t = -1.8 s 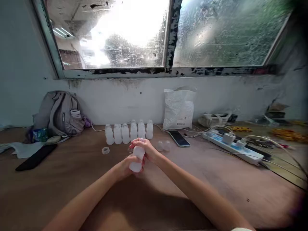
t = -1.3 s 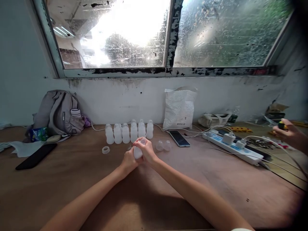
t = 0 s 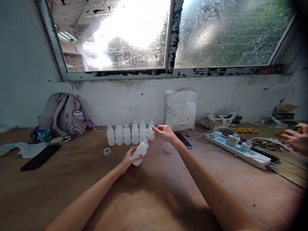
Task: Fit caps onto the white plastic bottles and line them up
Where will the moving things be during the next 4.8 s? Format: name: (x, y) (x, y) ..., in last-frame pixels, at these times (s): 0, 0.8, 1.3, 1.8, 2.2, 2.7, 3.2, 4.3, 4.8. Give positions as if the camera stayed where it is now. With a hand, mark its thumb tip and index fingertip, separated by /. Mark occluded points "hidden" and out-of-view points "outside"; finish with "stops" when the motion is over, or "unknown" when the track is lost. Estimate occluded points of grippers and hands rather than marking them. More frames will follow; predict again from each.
white plastic baby bottle: (140, 154) (140, 154) (140, 155) (140, 154) (139, 157) (139, 157) (139, 158) (127, 120) (129, 128)
clear plastic bottle cap: (151, 133) (151, 139) (150, 140) (149, 141) (149, 148) (150, 150) (149, 151) (128, 110) (129, 121)
left hand: (142, 156)/(141, 149) (142, 153)/(142, 152) (141, 154)/(142, 152) (142, 153)/(142, 152) (140, 156)/(142, 155) (140, 157)/(140, 156) (141, 158)/(140, 157) (111, 145)/(112, 142) (111, 149)/(111, 144)
right hand: (152, 127)/(154, 132) (150, 131)/(159, 138) (149, 132)/(158, 140) (148, 134)/(157, 141) (149, 139)/(153, 146) (150, 142)/(152, 148) (152, 143)/(151, 151) (126, 110)/(128, 110) (126, 124)/(128, 123)

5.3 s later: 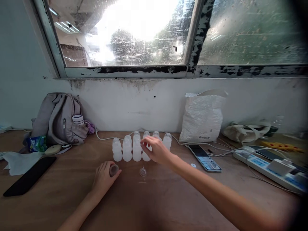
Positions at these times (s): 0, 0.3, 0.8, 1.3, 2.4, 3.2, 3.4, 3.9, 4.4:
white screw collar ring: (114, 170) (139, 169) (144, 170) (144, 171) (150, 173) (151, 176) stops
clear silicone nipple: (143, 171) (143, 171) (143, 171) (144, 171) (149, 172) (150, 175) stops
left hand: (119, 170)/(116, 167) (143, 173)/(140, 162) (149, 179)/(145, 168) (150, 180)/(147, 167) (148, 174)/(147, 170) (149, 177)/(150, 175) stops
right hand: (143, 145)/(141, 145) (154, 173)/(152, 172) (154, 177)/(151, 177) (153, 177)/(150, 177) (152, 173)/(152, 168) (155, 178)/(152, 175) (156, 179)/(151, 174) (154, 177)/(149, 174) (154, 176)/(150, 176)

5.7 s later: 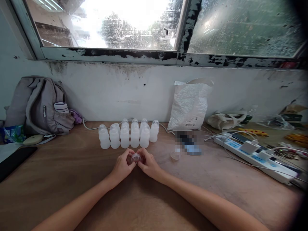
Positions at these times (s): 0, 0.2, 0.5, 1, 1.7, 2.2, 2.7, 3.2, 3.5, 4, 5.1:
left hand: (135, 161)/(136, 156) (135, 161)/(135, 155) (135, 160)/(134, 156) (135, 160)/(134, 160) (132, 159)/(130, 158) (136, 157)/(132, 158) (136, 156)/(135, 152) (138, 157)/(135, 155) (139, 156)/(138, 154) (116, 110)/(115, 110) (124, 112)/(120, 117)
right hand: (140, 162)/(137, 156) (140, 162)/(137, 156) (139, 160)/(138, 156) (139, 160)/(138, 160) (138, 166)/(133, 158) (140, 154)/(138, 156) (141, 151)/(142, 156) (141, 149)/(142, 155) (141, 151)/(141, 154) stops

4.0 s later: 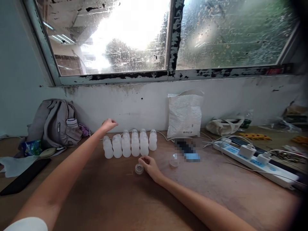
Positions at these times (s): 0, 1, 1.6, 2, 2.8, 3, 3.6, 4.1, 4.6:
white screw collar ring: (139, 169) (140, 168) (140, 169) (146, 155) (147, 148) (144, 153) (142, 153) (138, 151) (138, 151)
clear silicone nipple: (140, 166) (140, 166) (140, 166) (148, 152) (149, 146) (146, 150) (144, 150) (138, 147) (138, 147)
white plastic baby bottle: (118, 138) (119, 137) (119, 120) (136, 165) (143, 166) (141, 168) (139, 168) (138, 164) (137, 164)
left hand: (118, 123)/(117, 123) (125, 124)/(121, 128) (117, 115)/(116, 117) (139, 155)/(137, 155) (149, 168)/(148, 161) (147, 173)/(146, 169) (143, 172)/(145, 169) (144, 165)/(143, 162) (143, 164)/(143, 160)
right hand: (140, 159)/(140, 162) (140, 159)/(139, 163) (142, 157)/(139, 163) (145, 157)/(145, 153) (148, 149)/(147, 146) (146, 154)/(143, 151) (141, 154)/(139, 153) (148, 144)/(144, 146) (147, 146)/(144, 143)

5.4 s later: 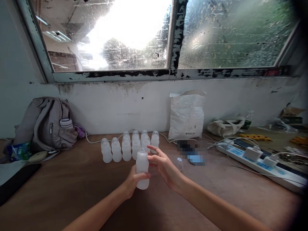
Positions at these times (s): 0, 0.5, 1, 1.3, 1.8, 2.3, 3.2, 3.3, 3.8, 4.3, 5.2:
white screw collar ring: (142, 155) (151, 160) (149, 159) (148, 156) (141, 166) (154, 172) (160, 183) (163, 190) (170, 201) (173, 210) (177, 197)
clear silicone nipple: (143, 150) (153, 157) (152, 157) (150, 154) (141, 160) (160, 168) (166, 182) (170, 189) (177, 201) (180, 209) (183, 193)
white plastic baby bottle: (142, 173) (147, 178) (144, 169) (143, 164) (141, 182) (142, 183) (144, 187) (148, 191) (154, 200) (154, 211) (165, 205)
clear plastic bottle cap: (179, 164) (179, 164) (179, 164) (179, 164) (178, 165) (168, 164) (166, 179) (170, 186) (176, 198) (180, 207) (184, 192)
left hand: (148, 176)/(149, 171) (153, 187)/(155, 179) unknown
right hand: (150, 155)/(147, 146) (145, 159)/(145, 160) (144, 156)/(145, 157) (144, 154)/(143, 154) (176, 164)/(176, 159) (176, 162)/(173, 158) (171, 170)/(167, 175) (171, 169)/(167, 179) (170, 174)/(166, 189) (171, 182)/(169, 198) unknown

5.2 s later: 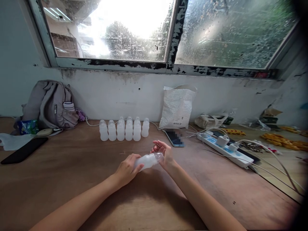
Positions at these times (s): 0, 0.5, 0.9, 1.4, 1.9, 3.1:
white screw collar ring: (153, 159) (136, 143) (135, 144) (121, 113) (113, 113) hidden
white plastic baby bottle: (143, 163) (137, 154) (135, 154) (121, 122) (113, 119) (114, 124)
clear plastic bottle cap: (159, 157) (136, 139) (135, 141) (120, 109) (112, 109) (114, 118)
left hand: (141, 164)/(142, 158) (140, 159)/(138, 153) (135, 146)/(133, 136) (124, 105)/(122, 106) (114, 108)/(114, 109) (117, 118)/(115, 118)

